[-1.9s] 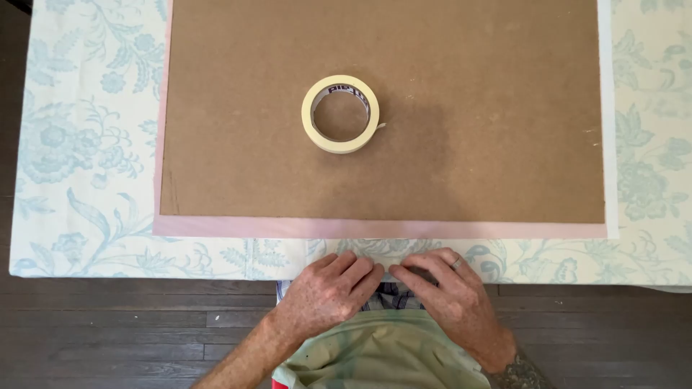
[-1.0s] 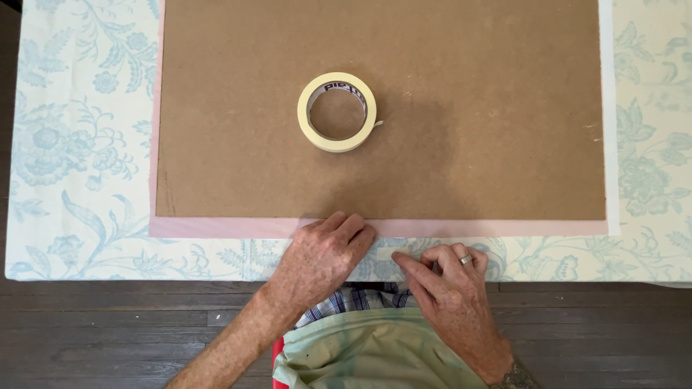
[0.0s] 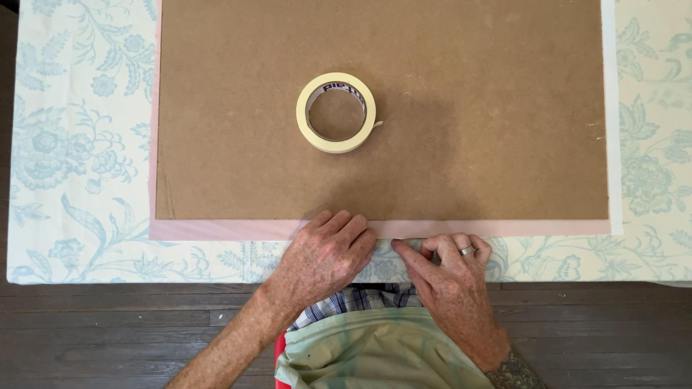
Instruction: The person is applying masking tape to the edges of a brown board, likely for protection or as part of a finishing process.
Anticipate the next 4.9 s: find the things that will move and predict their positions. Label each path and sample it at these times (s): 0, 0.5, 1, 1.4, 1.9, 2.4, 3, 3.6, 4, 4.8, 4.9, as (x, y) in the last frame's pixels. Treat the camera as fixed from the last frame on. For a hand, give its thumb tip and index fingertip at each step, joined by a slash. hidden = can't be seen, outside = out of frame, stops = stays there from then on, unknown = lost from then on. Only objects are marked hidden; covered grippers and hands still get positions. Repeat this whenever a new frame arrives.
short piece of masking tape: (385, 245) (389, 245) (389, 244) (389, 243) (392, 244) (391, 242) (393, 241) (394, 234) (397, 204) stops
pink and orange printed fabric: (386, 229) (386, 229) (386, 229) (386, 229) (386, 229) (386, 229) (394, 229) (395, 231) (394, 219) stops
left hand: (368, 235)/(357, 247) (373, 243)/(383, 232) (371, 244)/(381, 234) (377, 246)/(380, 236) (386, 253)/(379, 237) (387, 252)/(376, 241) (382, 244)/(371, 246) (391, 235)/(375, 239) (383, 208)/(384, 200) (384, 207)/(379, 208) (382, 206)/(378, 207)
right hand: (408, 256)/(393, 242) (408, 252)/(392, 243) (405, 256)/(395, 246) (407, 256)/(395, 245) (412, 249)/(403, 243) (396, 247)/(400, 233) (402, 241)/(400, 237) (405, 236)/(402, 225) (403, 213)/(407, 204) (403, 204)/(399, 202) (407, 196)/(407, 202)

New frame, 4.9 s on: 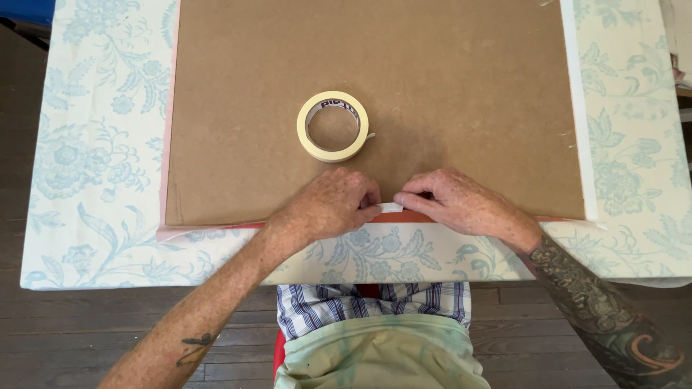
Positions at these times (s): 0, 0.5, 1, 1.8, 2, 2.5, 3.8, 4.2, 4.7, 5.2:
left hand: (376, 210)/(373, 212) (376, 209)/(373, 210) (376, 204)/(368, 202) (369, 198)/(362, 200) (370, 200)/(363, 199) (371, 204)/(364, 201) (374, 200)/(369, 198) (374, 207)/(370, 190) (368, 214)/(355, 180) (371, 209)/(350, 184)
right hand: (399, 200)/(400, 207) (395, 213)/(395, 210) (394, 213)/(395, 207) (390, 206)/(397, 202) (390, 206)/(398, 203) (392, 206)/(402, 202) (393, 213)/(414, 205) (386, 210)/(413, 197) (387, 207)/(412, 190) (392, 204)/(416, 183)

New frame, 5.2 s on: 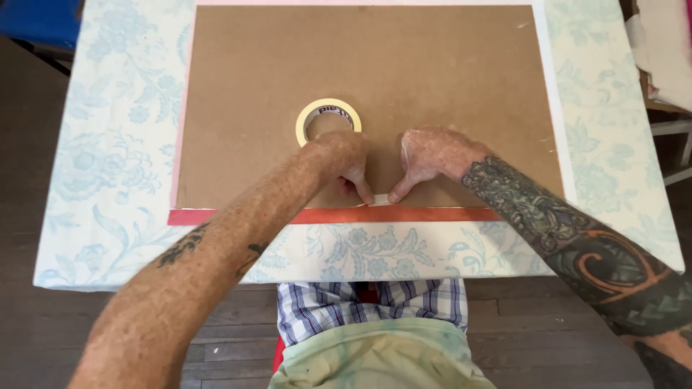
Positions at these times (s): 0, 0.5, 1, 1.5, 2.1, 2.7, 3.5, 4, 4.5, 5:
roll of masking tape: (329, 126) (329, 126) (329, 126) (329, 126) (331, 123) (334, 130) (327, 126) (313, 124) (292, 129) (289, 136)
short piece of masking tape: hidden hidden hidden hidden hidden (386, 147) (386, 143) (374, 150) (425, 56) outside
left hand: (371, 209)/(351, 187) (370, 199)/(374, 183) (385, 240)/(376, 198) (383, 242)/(376, 198) (349, 160)/(356, 128) (366, 153)/(370, 148) (367, 146)/(363, 144) (339, 113)/(341, 113) (338, 143)/(321, 99) outside
right hand: (390, 203)/(413, 184) (400, 191)/(414, 188) (419, 214)/(397, 202) (425, 212)/(404, 196) (365, 144)/(364, 121) (373, 157)/(378, 139) (370, 147)/(372, 138) (367, 149)/(364, 145) (418, 70)/(423, 44) outside

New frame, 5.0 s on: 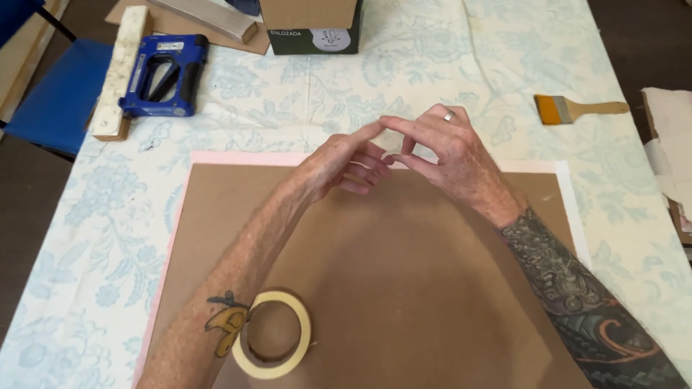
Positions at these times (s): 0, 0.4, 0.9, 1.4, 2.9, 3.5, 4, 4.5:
short piece of masking tape: (393, 140) (387, 128) (392, 133) (389, 132) (380, 154) (383, 156) stops
left hand: (385, 120)/(390, 159) (382, 131)/(380, 120) (386, 134)/(387, 124) (384, 131)/(384, 130) (372, 163)/(369, 153) (373, 163)/(377, 162) (372, 176)/(376, 169) (372, 178)/(370, 174)
right hand: (395, 159)/(382, 120) (408, 137)/(397, 118) (400, 131)/(402, 128) (391, 130)/(390, 128) (391, 155)/(392, 145) (390, 157)/(391, 146) (390, 156)/(392, 146) (390, 147)/(398, 142)

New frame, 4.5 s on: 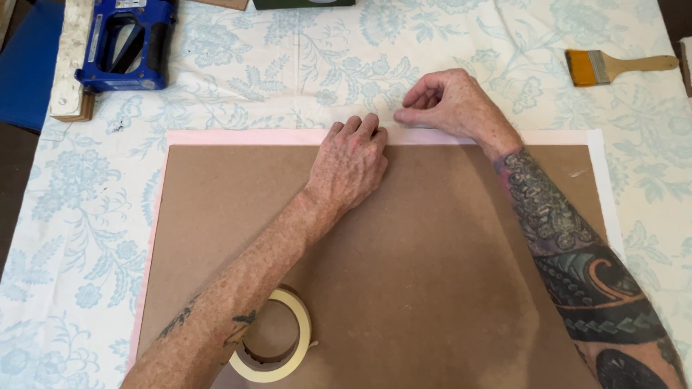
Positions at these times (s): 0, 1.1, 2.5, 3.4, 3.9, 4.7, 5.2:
short piece of masking tape: (393, 126) (390, 124) (394, 152) (396, 161) stops
left hand: (376, 153)/(373, 149) (374, 142)/(379, 113) (386, 158)/(379, 161) (389, 167)/(377, 170) (386, 158)/(388, 151) (385, 156)/(379, 162) (385, 163)/(375, 168)
right hand: (396, 117)/(406, 111) (401, 134)/(397, 119) (402, 152)/(402, 150) (405, 160)/(409, 161) (404, 158)/(410, 158) (405, 155)/(406, 153) (403, 160)/(410, 161)

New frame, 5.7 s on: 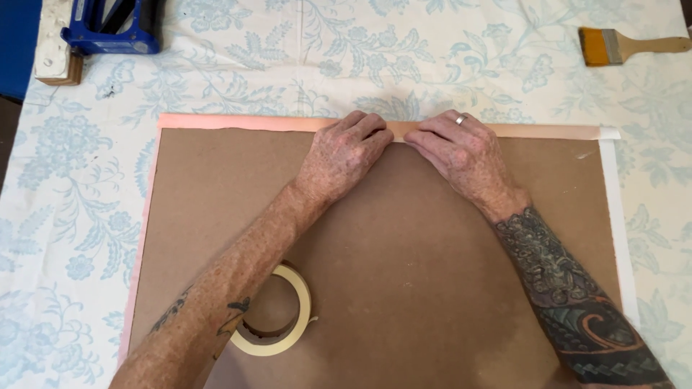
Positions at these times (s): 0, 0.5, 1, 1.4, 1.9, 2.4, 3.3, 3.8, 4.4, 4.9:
left hand: (386, 136)/(385, 141) (386, 140)/(383, 143) (383, 145)/(381, 146) (383, 146)/(381, 147) (380, 152)/(380, 148) (368, 164)/(376, 151) (378, 179)/(377, 151) (384, 175)/(384, 145) (383, 170)/(383, 142) (389, 187)/(390, 138)
right hand: (411, 137)/(410, 136) (410, 139)/(408, 137) (410, 141)/(406, 138) (411, 143)/(406, 138) (412, 151)/(408, 143) (420, 169)/(411, 160) (438, 163)/(407, 145) (431, 164)/(406, 156) (426, 161)/(401, 150) (442, 164)/(409, 139)

